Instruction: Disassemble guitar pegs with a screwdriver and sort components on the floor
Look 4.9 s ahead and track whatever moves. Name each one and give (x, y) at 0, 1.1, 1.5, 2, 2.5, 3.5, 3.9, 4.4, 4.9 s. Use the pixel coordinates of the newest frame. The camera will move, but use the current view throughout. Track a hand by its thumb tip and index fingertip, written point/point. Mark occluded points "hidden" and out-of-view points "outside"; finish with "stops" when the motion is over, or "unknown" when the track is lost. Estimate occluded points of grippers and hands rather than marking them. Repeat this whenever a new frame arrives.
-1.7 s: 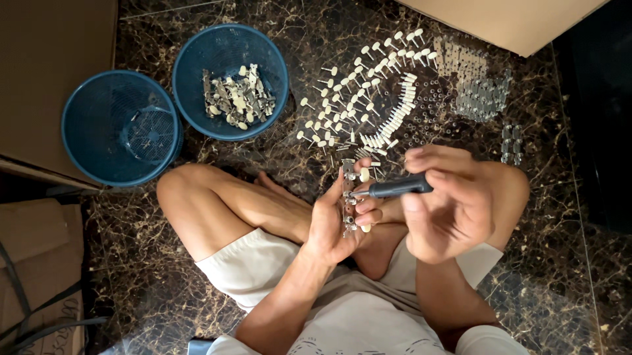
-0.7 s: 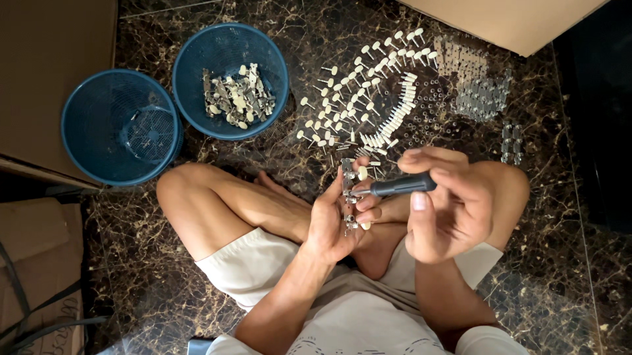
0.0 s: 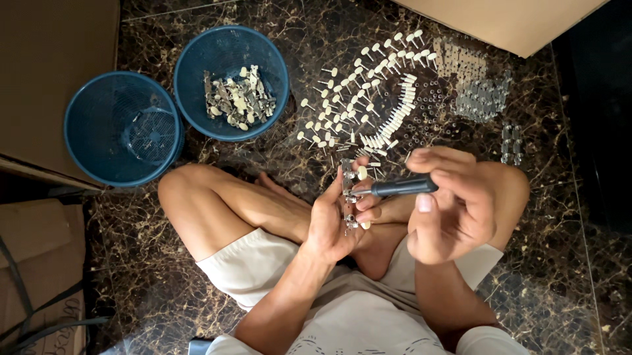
right hand: (424, 193)/(441, 174) (420, 193)/(440, 175) (419, 193)/(440, 175) (415, 192)/(437, 180) (419, 191)/(438, 176) (409, 189)/(432, 171) (407, 189)/(431, 170) (407, 191)/(430, 175) (407, 199)/(425, 183)

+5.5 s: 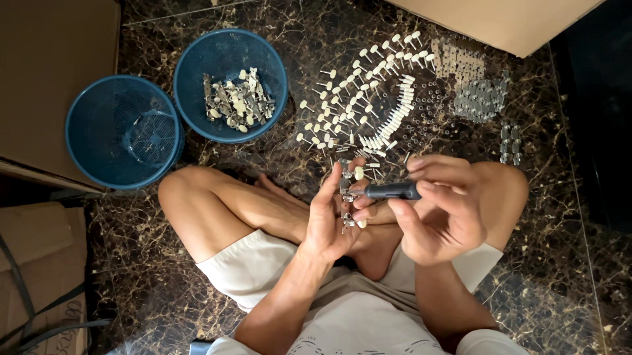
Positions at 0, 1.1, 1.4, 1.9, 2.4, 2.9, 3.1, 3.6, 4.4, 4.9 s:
black-handled screwdriver: (387, 191) (426, 156) (359, 172) hidden hidden hidden hidden hidden hidden hidden
metal guitar tuner plate assembly: (347, 193) (329, 189) (326, 189) (331, 191) (338, 191) (335, 185) (335, 186) (343, 196) (346, 188) (346, 188)
tuning peg with cream knob: (358, 173) (342, 165) (341, 165) (346, 168) (351, 168) hidden hidden hidden hidden hidden
small metal gear: (349, 197) (334, 192) (330, 192) (334, 195) (342, 194) (343, 195) (344, 195) (344, 195) hidden hidden
left hand: (335, 163)/(364, 159) (330, 192)/(344, 156) (313, 175)/(337, 161) (321, 168)/(352, 165) (333, 174)/(354, 153) (324, 173)/(334, 155) (324, 172)/(334, 154) (335, 179)/(350, 165) (336, 178)/(348, 161) (352, 178)/(349, 162)
right hand: (396, 197)/(422, 182) (445, 160)/(468, 155) (357, 176)/(369, 163) (348, 179)/(355, 163) (343, 199)/(347, 188) (341, 188)/(340, 182) (342, 184)/(339, 180) (348, 196)/(346, 190) (350, 192)/(347, 188) (348, 191)/(349, 190)

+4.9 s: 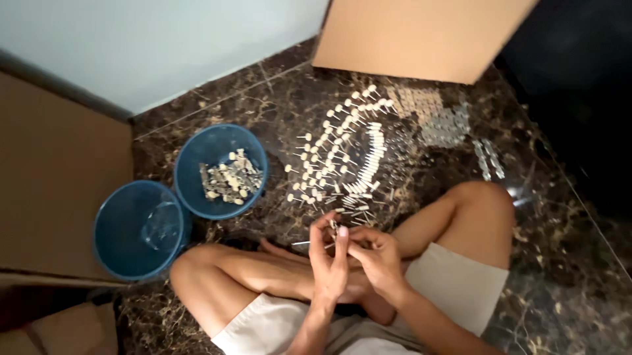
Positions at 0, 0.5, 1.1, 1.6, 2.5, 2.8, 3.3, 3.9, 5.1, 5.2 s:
metal guitar tuner plate assembly: (336, 240) (329, 233) (318, 244) (314, 245) (323, 243) (313, 240) (310, 237) (320, 236) (332, 242) (323, 252)
tuning peg with cream knob: hidden hidden (320, 221) (321, 223) (330, 223) (318, 219) (314, 216) (326, 217) (346, 215) (345, 204)
tuning peg with cream knob: hidden hidden hidden (329, 243) (337, 243) (327, 238) (323, 235) (333, 237) (341, 251) (331, 261)
left hand: (338, 229)/(335, 215) (328, 219)/(328, 209) (305, 222)/(321, 210) (302, 222)/(324, 210) (317, 220)/(335, 214) (301, 218)/(324, 211) (298, 216)/(322, 208) (308, 217)/(326, 224) (333, 232)/(338, 240) (326, 239)/(330, 246)
right hand: (342, 241)/(343, 240) (358, 213)/(359, 209) (395, 155)/(395, 156) (402, 150)/(402, 149) (340, 202)/(334, 205) (336, 210)/(340, 207) (335, 219)/(335, 211) (334, 220)/(331, 208) (358, 212)/(358, 213) (383, 192)/(383, 193)

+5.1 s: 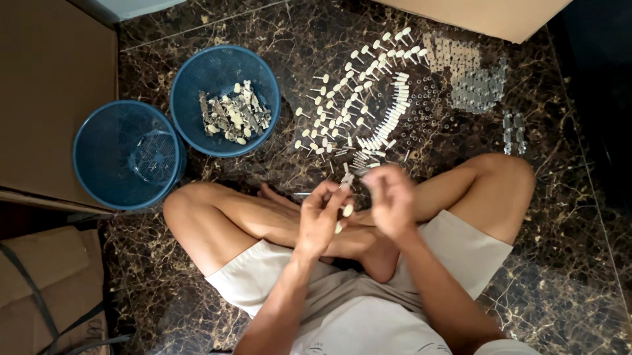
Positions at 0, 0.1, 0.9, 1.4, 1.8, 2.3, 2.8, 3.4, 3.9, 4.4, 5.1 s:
metal guitar tuner plate assembly: (340, 200) (328, 209) (321, 207) (306, 197) (315, 181) (337, 179) (339, 182) (330, 189) (317, 188) (298, 182) (315, 171)
tuning peg with cream knob: (363, 175) (363, 162) (360, 90) (332, 75) stops
tuning peg with cream knob: (348, 210) (336, 219) (329, 215) (313, 202) (325, 184) (354, 189) (353, 192) (369, 154) (344, 61) (337, 56) (344, 58)
left hand: (342, 190)/(346, 198) (333, 196)/(336, 203) (323, 194)/(329, 198) (305, 191)/(309, 191) (315, 188)/(319, 178) (332, 188)/(343, 184) (334, 189)/(342, 190) (328, 195)/(336, 193) (312, 197)/(321, 190) (292, 193)/(302, 184) (312, 198)/(321, 167)
right hand: (373, 172)/(372, 174) (403, 155)/(404, 156) (352, 96)/(360, 85) (333, 78)/(333, 68) (331, 167)/(333, 168) (343, 187)/(344, 191) (347, 188)/(347, 186) (370, 151)/(373, 146) (345, 60)/(344, 59) (342, 59)/(342, 56) (320, 203)/(321, 202)

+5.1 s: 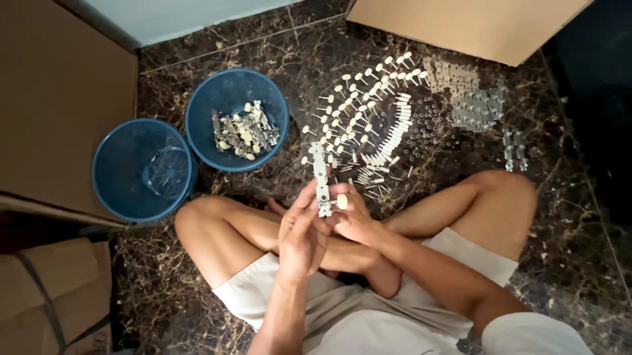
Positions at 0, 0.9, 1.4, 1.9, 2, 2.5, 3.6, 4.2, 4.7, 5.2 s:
black-handled screwdriver: hidden (399, 202) (391, 203) (371, 211) (371, 211) (386, 214) (382, 204) (391, 204) (388, 204) (388, 195)
metal guitar tuner plate assembly: (321, 180) (331, 192) (328, 195) (321, 197) (318, 197) (330, 196) (337, 196) stops
left hand: (318, 205)/(327, 177) (324, 202)/(336, 176) (321, 205)/(334, 188) (319, 204)/(328, 203) (315, 205)/(323, 205) (325, 206)/(339, 198) (334, 196)/(350, 185) (334, 199)/(350, 192) (327, 197)/(347, 193) (328, 196)/(348, 191)
right hand: (326, 214)/(327, 213) (409, 194)/(419, 192) (397, 195)/(407, 192) (375, 216)/(396, 197) (380, 215)/(399, 196) (430, 214)/(412, 220) (417, 207)/(393, 193) (411, 204)/(430, 188) (405, 206)/(419, 189) (406, 200)/(424, 178)

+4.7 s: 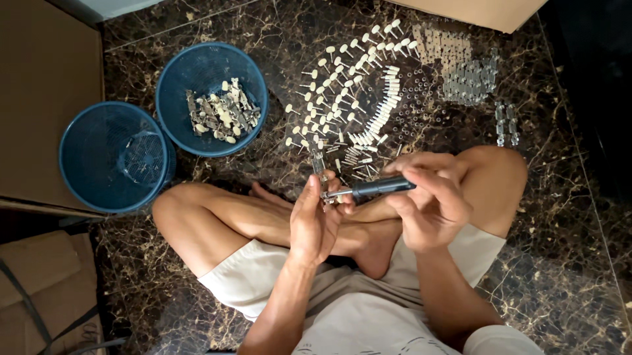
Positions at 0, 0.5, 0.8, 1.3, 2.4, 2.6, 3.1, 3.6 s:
left hand: (312, 180)/(333, 175) (312, 180)/(334, 174) (313, 179)/(334, 173) (323, 190)/(332, 174) (321, 197)/(332, 174) (322, 197)/(332, 174) (325, 198)/(333, 173) (328, 198)/(331, 174)
right hand: (392, 189)/(406, 170) (393, 182)/(412, 158) (396, 183)/(420, 157) (402, 179)/(423, 158) (398, 176)/(411, 157) (398, 175)/(412, 156) (400, 179)/(418, 161) (396, 180)/(413, 163)

